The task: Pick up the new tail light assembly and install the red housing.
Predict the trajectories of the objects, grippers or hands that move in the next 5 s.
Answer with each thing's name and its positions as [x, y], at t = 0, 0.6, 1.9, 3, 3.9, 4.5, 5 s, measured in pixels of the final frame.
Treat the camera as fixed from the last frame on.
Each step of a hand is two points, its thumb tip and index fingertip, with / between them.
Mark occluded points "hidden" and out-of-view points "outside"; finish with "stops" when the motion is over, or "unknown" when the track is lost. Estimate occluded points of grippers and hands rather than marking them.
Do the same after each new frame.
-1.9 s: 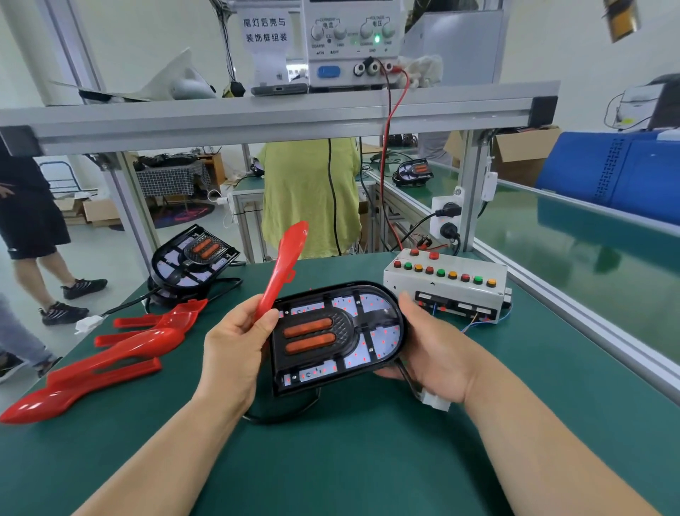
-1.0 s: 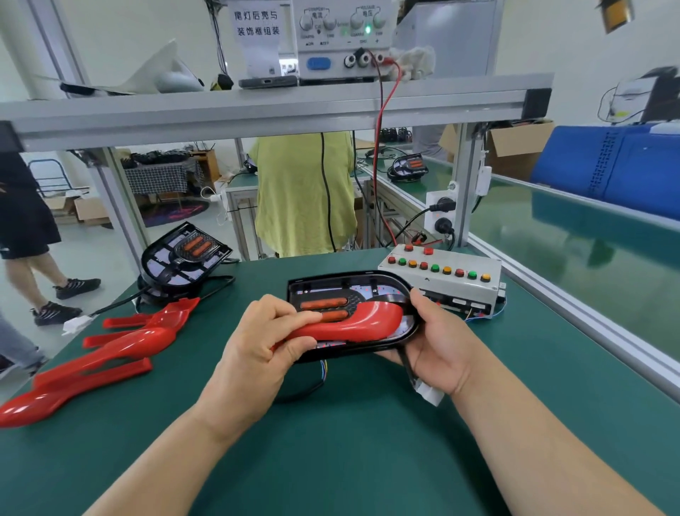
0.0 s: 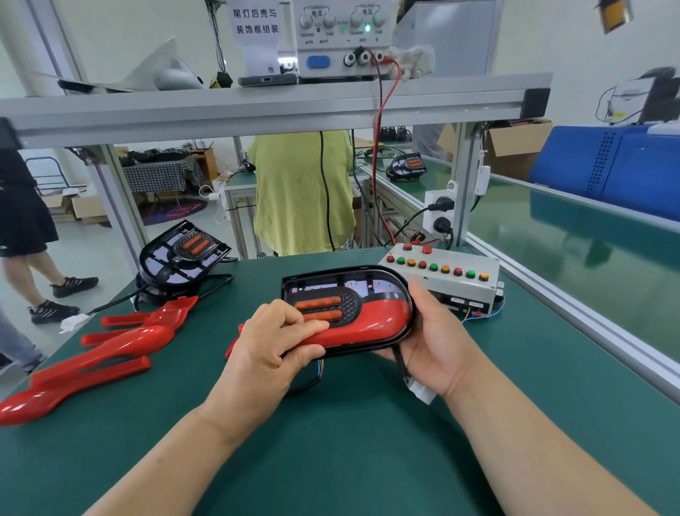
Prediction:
left hand: [322, 343]/[324, 318] [287, 305]/[288, 283] [316, 348]/[334, 324] [315, 345]/[330, 325] [311, 352]/[331, 329] [317, 354]/[333, 331] [307, 351]/[329, 329]
right hand: [400, 279]/[365, 292] [379, 304]/[377, 290] [411, 282]/[375, 291] [391, 283]/[369, 289] [411, 281]/[372, 289] [379, 291]/[364, 288] [408, 281]/[370, 290]

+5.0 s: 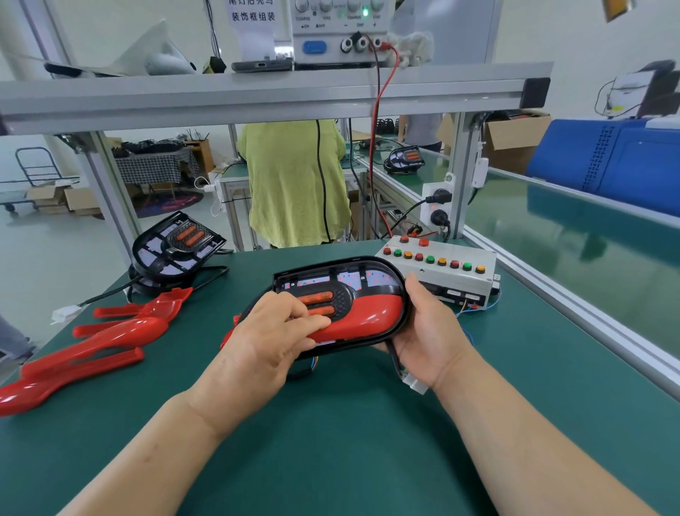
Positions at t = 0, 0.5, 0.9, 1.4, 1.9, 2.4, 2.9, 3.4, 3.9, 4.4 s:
black tail light assembly: [340, 302] [341, 301] [342, 302] [344, 298] [340, 300] [338, 299] [341, 298] [354, 286] [344, 289] [345, 291]
left hand: [303, 342]/[325, 321] [301, 346]/[324, 321] [312, 342]/[323, 323] [312, 332]/[324, 314] [318, 340]/[335, 313] [316, 341]/[335, 312] [323, 341]/[341, 313] [283, 294]/[293, 304] [282, 309]/[312, 311] [288, 316]/[314, 319]
right hand: [405, 273]/[366, 281] [367, 299]/[363, 281] [367, 301]/[365, 280] [369, 298]/[364, 279] [405, 270]/[365, 283] [374, 277]/[357, 277] [361, 297]/[362, 277] [383, 284]/[379, 267] [373, 288]/[365, 273] [367, 299]/[366, 274]

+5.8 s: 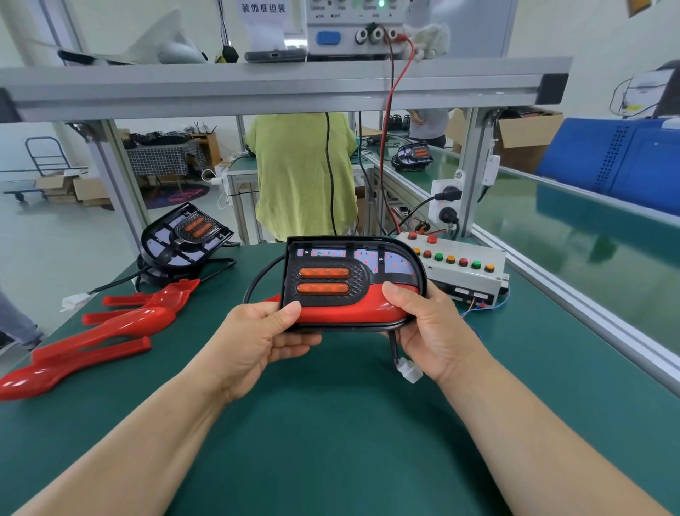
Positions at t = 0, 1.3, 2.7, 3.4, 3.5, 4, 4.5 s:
black tail light assembly: [353, 283] [374, 280] [360, 293] [354, 298] [351, 301] [343, 315] [335, 333]
red plastic housing piece: [355, 311] [377, 304] [365, 316] [362, 322] [360, 325] [356, 338] [346, 361]
red plastic housing piece: [114, 330] [114, 330] [167, 310] [176, 288] [183, 269] [293, 276] [339, 304]
red plastic housing piece: [65, 368] [65, 368] [187, 320] [160, 343] stops
left hand: [298, 305]/[317, 311] [194, 301]/[185, 288] [183, 310]/[181, 310] [179, 297]/[192, 300] [185, 281]/[197, 283] [292, 276]/[286, 272] [333, 284]/[314, 298]
right hand: [381, 293]/[374, 273] [419, 263]/[400, 270] [403, 272]/[384, 276] [407, 266]/[376, 273] [406, 266]/[375, 273] [397, 268]/[363, 275] [358, 303]/[359, 284]

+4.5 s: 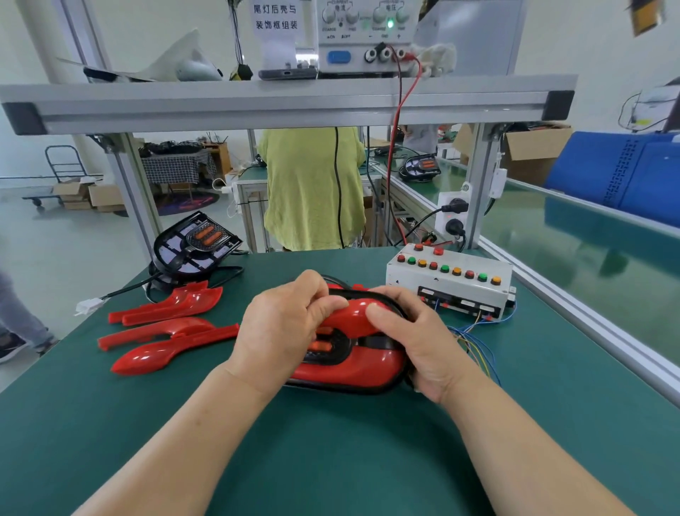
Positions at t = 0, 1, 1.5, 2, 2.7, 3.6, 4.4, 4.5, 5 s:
red plastic housing piece: [345, 316] [360, 316] [359, 317] [358, 317] [356, 319] [360, 317] [357, 321] stops
left hand: [339, 294]/[320, 307] [320, 315]/[336, 297] [320, 314]/[338, 299] [319, 313]/[337, 298] [320, 315]/[340, 301] [324, 311]/[343, 297] [325, 315]/[342, 303] stops
right hand: [363, 314]/[365, 295] [413, 279]/[371, 298] [409, 280]/[368, 298] [408, 280]/[367, 298] [375, 297]/[358, 308] [407, 275]/[367, 304] [406, 279]/[369, 301] [404, 280]/[369, 302] [383, 288]/[357, 308]

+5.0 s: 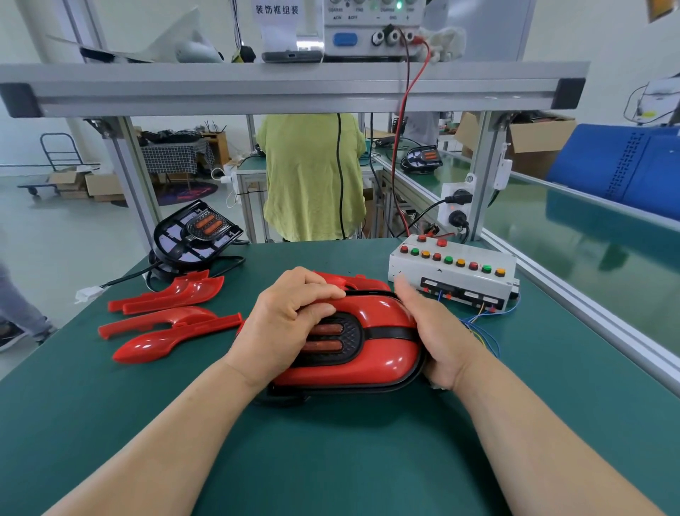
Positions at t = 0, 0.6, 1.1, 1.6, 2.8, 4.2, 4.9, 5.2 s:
black tail light assembly: [346, 340] [345, 343] [350, 339] [350, 340] [347, 335] [335, 363] stops
red plastic housing piece: [358, 369] [354, 372] [356, 368] [356, 371] [352, 363] [329, 387] [379, 366] [379, 366]
red plastic housing piece: [361, 309] [356, 311] [351, 304] [349, 307] [354, 301] [355, 329] [368, 326] [374, 324]
left hand: [327, 306]/[346, 292] [327, 308]/[346, 298] [296, 281]/[300, 277] [306, 296]/[332, 300] [305, 286]/[319, 293] [309, 299]/[301, 288] [420, 278]/[402, 305] [441, 315]/[424, 320]
right hand: [388, 278]/[361, 298] [369, 304]/[359, 303] [376, 304]/[367, 301] [376, 309]/[366, 297] [383, 295]/[368, 287] [385, 304]/[367, 291] [355, 324]/[327, 328] [341, 331]/[326, 326]

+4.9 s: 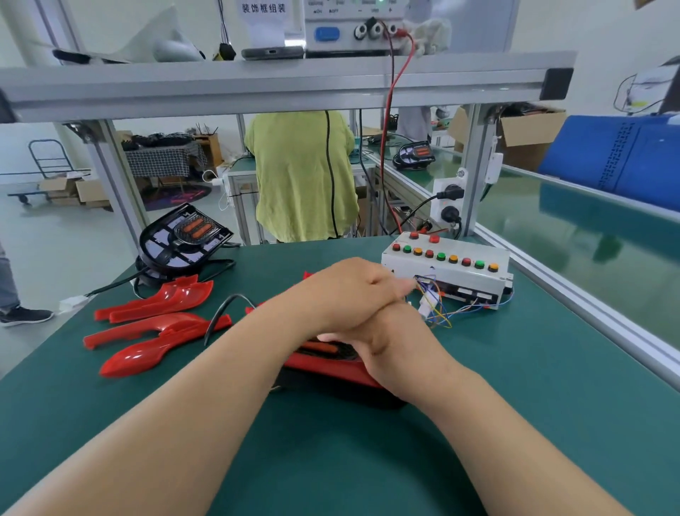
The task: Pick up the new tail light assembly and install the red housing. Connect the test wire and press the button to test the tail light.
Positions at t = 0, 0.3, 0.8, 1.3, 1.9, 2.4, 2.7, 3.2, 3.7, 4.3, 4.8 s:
black tail light assembly: [331, 367] [328, 366] [336, 354] [333, 353] [353, 360] [360, 361] [364, 366] stops
red plastic housing piece: [351, 330] [357, 329] [368, 325] stops
test wire with white connector: [436, 309] [436, 309] [405, 298] [386, 304] [392, 307] [402, 279] [388, 294] [378, 313] [371, 305] stops
left hand: [410, 276]/[393, 305] [432, 314]/[415, 320] [379, 300]/[351, 310] [297, 312]/[281, 322] [311, 312]/[290, 332] [308, 313]/[292, 334] [313, 317]/[287, 338] [336, 315]/[350, 288] [351, 318]/[357, 308] [348, 321]/[349, 308] [343, 290]/[340, 323]
right hand: [345, 326]/[317, 330] [331, 333]/[316, 329] [418, 267]/[407, 275] [389, 285]/[395, 306] [401, 326]/[387, 301] [396, 296]/[406, 288] [385, 299]/[380, 288] [371, 315]/[365, 313] [368, 315]/[362, 303] [365, 315]/[360, 306] [363, 320]/[358, 302]

